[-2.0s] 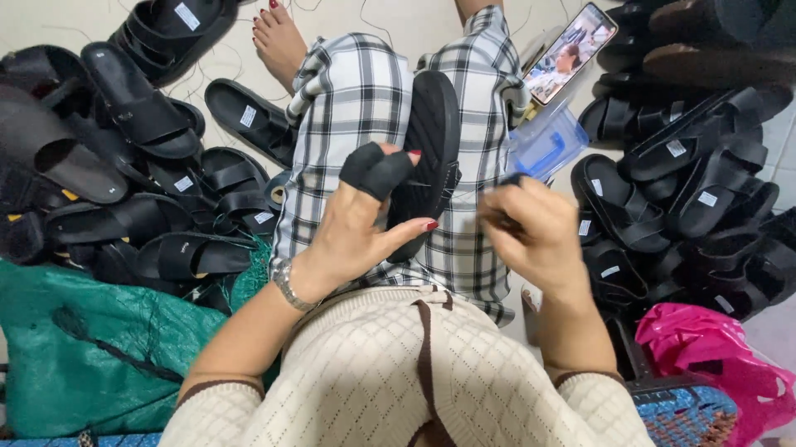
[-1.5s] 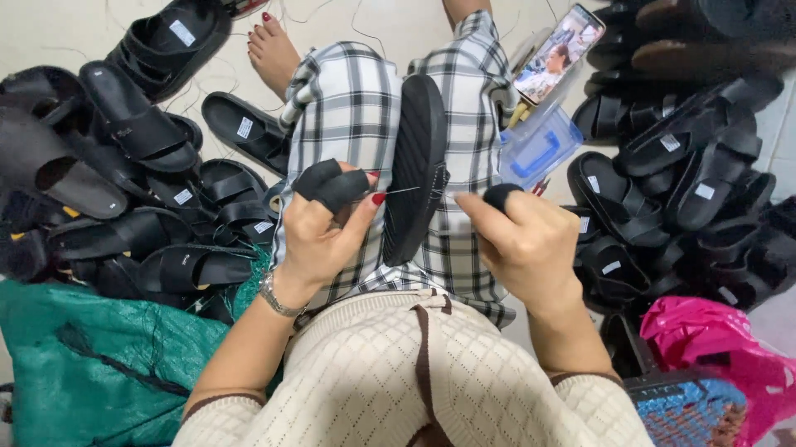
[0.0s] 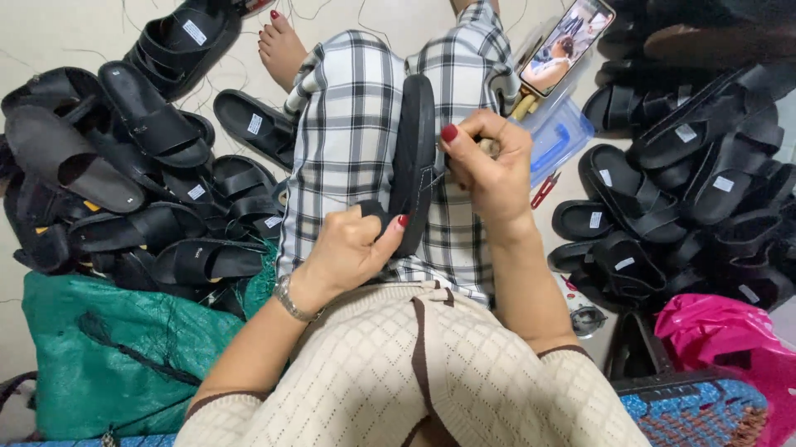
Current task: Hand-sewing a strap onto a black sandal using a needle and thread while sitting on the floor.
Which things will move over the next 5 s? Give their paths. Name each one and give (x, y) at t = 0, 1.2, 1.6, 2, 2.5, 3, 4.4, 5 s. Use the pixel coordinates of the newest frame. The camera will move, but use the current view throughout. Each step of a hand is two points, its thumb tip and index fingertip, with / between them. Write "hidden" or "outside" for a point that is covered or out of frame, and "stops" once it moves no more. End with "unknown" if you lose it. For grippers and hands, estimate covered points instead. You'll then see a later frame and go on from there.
wooden-handled sewing awl: (488, 147) (472, 196) (457, 194) (439, 192) (488, 207) (539, 223) (711, 184) (519, 178)
sewing thread: (430, 171) (417, 183) (417, 183) (397, 195) (399, 190) (421, 189) (424, 186) (430, 186)
left hand: (401, 226)/(367, 250) (406, 224)/(409, 132) (411, 224)/(413, 133) (376, 221)/(363, 206) (397, 219)/(386, 198) (382, 227)/(345, 163) (230, 177)/(204, 137) (402, 215)/(394, 186)
right hand: (454, 126)/(456, 144) (479, 214)/(434, 174) (465, 208)/(429, 184) (446, 192)/(449, 181) (447, 195)/(429, 180) (484, 247)/(513, 195) (684, 159)/(692, 127) (491, 174)/(480, 191)

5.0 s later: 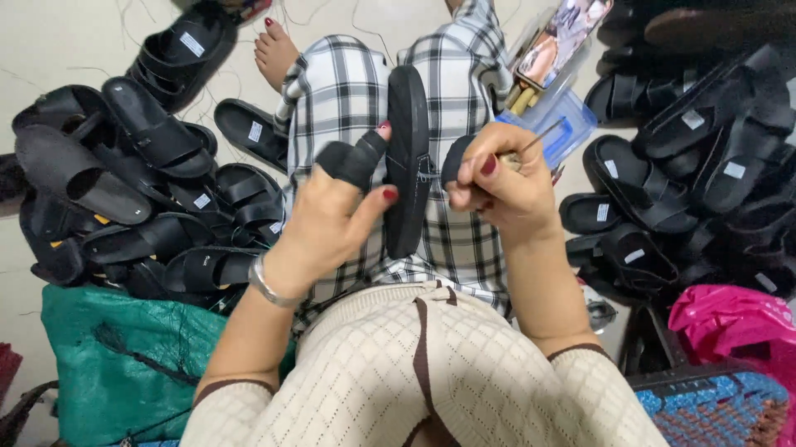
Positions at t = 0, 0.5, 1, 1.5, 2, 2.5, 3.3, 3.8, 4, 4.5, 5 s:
black sandal with ribbed sole: (405, 161) (405, 161) (405, 161) (405, 161) (401, 157) (394, 162) (401, 154) (388, 161) (392, 161) (413, 157) (424, 171)
wooden-handled sewing awl: (509, 161) (486, 143) (478, 152) (470, 161) (462, 171) hidden hidden (500, 192) (468, 187) (472, 207) (453, 195)
sewing thread: (420, 174) (422, 164) (412, 170) (402, 176) (402, 176) (405, 173) (410, 170) (410, 174) (420, 177) (432, 171) (421, 178)
left hand: (392, 205)/(383, 175) (393, 228)/(360, 253) unknown
right hand: (480, 158)/(471, 177) (455, 127)/(454, 143) (474, 177)/(449, 144) (464, 177)/(425, 155) (472, 198)/(426, 155) (441, 184)/(411, 156) (458, 184)/(421, 163) (455, 222)/(473, 166) (435, 193)/(435, 172) (479, 209)/(483, 201) (471, 168)/(459, 164)

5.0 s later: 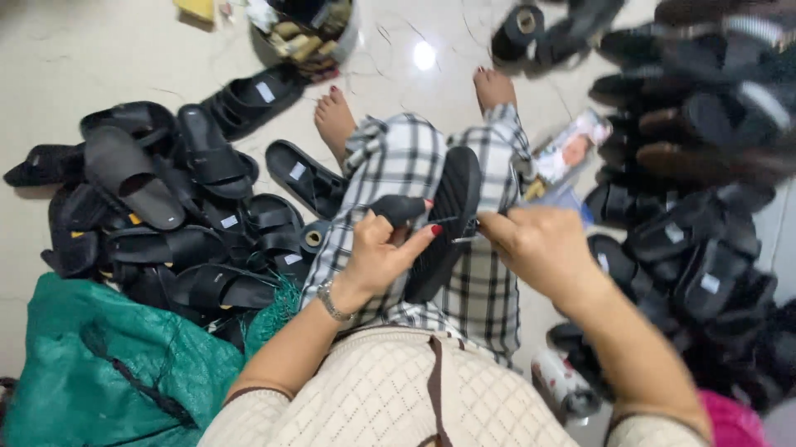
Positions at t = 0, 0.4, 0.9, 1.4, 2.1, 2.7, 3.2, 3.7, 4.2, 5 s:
wooden-handled sewing awl: (476, 237) (690, 216) (526, 247) (534, 212) (508, 202) (510, 206) (508, 203) (512, 202) (503, 212) (486, 228)
sewing thread: (451, 220) (458, 211) (464, 226) (469, 226) (465, 221) (450, 222) (463, 223) (455, 219) (437, 223) (437, 223)
left hand: (433, 228)/(425, 203) (292, 183)/(274, 195) (414, 266)/(405, 265) (439, 219)/(431, 221) (435, 258)/(406, 277) (351, 232)/(366, 226) (349, 346)/(346, 278) outside/(435, 432) (409, 277)/(425, 209) (431, 258)/(437, 174)
right hand: (494, 219)/(486, 212) (678, 197)/(687, 187) (489, 242)/(485, 241) (524, 202)/(518, 209) (484, 185)/(484, 198) (487, 188)/(489, 200) (486, 181)/(487, 192) (493, 187)/(497, 192) (531, 229)/(519, 194) (496, 235)/(463, 209)

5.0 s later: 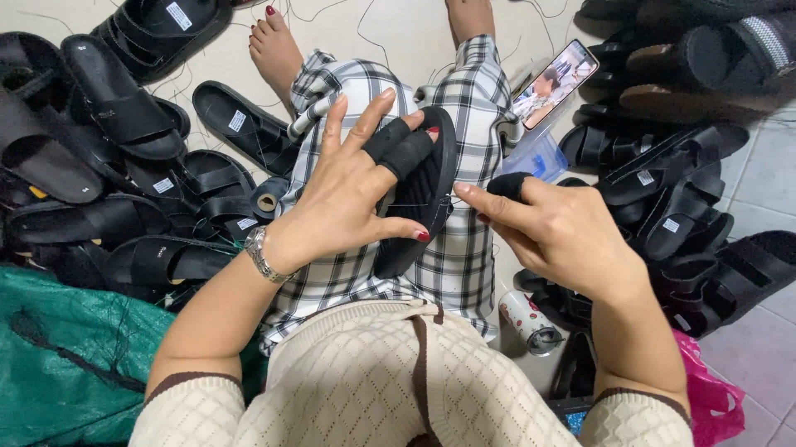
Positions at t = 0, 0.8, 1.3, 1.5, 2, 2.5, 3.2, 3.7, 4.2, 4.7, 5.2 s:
wooden-handled sewing awl: (488, 209) (506, 217) (501, 205) (500, 202) (491, 206) (478, 206) (461, 206) hidden hidden hidden hidden
left hand: (421, 240)/(428, 139) (408, 222)/(394, 166) (414, 238)/(427, 140) (418, 239)/(431, 143) (422, 240)/(432, 149) (424, 239)/(428, 149) (395, 249)/(404, 232) (415, 215)/(410, 198) (421, 222)/(418, 205) (416, 214)/(414, 202) (434, 229)/(420, 209)
right hand: (497, 215)/(461, 186) (480, 231)/(481, 158) (504, 215)/(461, 190) (506, 214)/(464, 190) (500, 225)/(462, 187) (488, 218)/(449, 191) (465, 206)/(475, 203) (473, 205)/(457, 192) (477, 203)/(455, 191) stops

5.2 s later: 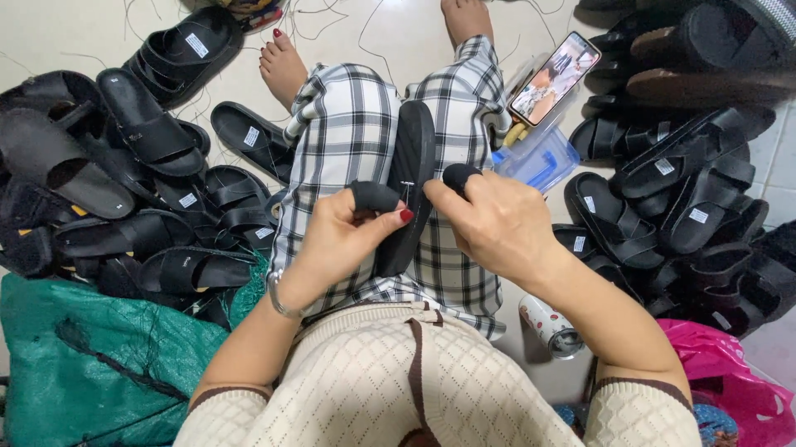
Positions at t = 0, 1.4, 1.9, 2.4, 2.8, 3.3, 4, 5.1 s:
wooden-handled sewing awl: hidden (780, 194) (536, 184) (507, 150) hidden hidden hidden hidden
sewing thread: (407, 191) (424, 197) (441, 205) (446, 192) (428, 186) (413, 200) stops
left hand: (415, 224)/(401, 205) (237, 156)/(206, 168) (406, 285)/(425, 268) (414, 244)/(380, 262) (244, 179)/(214, 194) (413, 237)/(421, 145) (420, 235)/(419, 148) (425, 243)/(413, 143)
right hand: (454, 195)/(428, 184) (735, 155)/(752, 125) (509, 187)/(504, 193) (484, 124)/(483, 139) (506, 215)/(482, 181) (486, 228)/(446, 196) (471, 222)/(441, 195) (518, 256)/(494, 210)

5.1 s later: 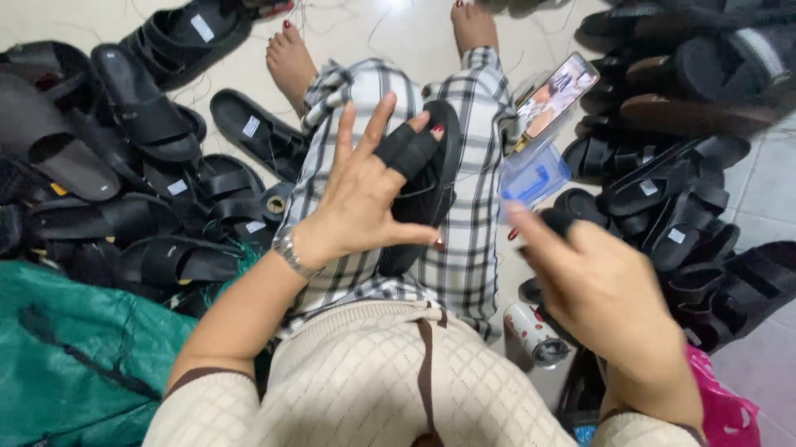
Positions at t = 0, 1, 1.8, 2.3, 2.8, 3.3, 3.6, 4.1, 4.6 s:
black sandal with ribbed sole: (428, 189) (434, 170) (433, 176) (433, 173) (431, 179) (426, 178) stops
wooden-handled sewing awl: hidden (464, 189) (491, 196) (507, 207) (524, 218) (503, 216) (499, 215) (743, 222) (522, 223)
sewing thread: (430, 189) hidden (438, 179) (452, 192) (450, 193) (443, 182) (438, 182) (436, 178) (446, 198)
left hand: (439, 234)/(439, 130) (429, 222)/(433, 207) (402, 195)/(414, 177) (443, 218)/(422, 194) (435, 218)/(422, 151) (418, 202)/(416, 160) (378, 192)/(379, 163) (241, 166)/(233, 148) (418, 224)/(409, 208)
right hand: (537, 250)/(520, 202) (486, 209)/(457, 189) (477, 192)/(472, 183) (529, 246)/(492, 192) (506, 233)/(502, 230) (512, 201)/(494, 169) (512, 188)/(490, 159) (713, 177)/(696, 198) (500, 213)/(482, 226)

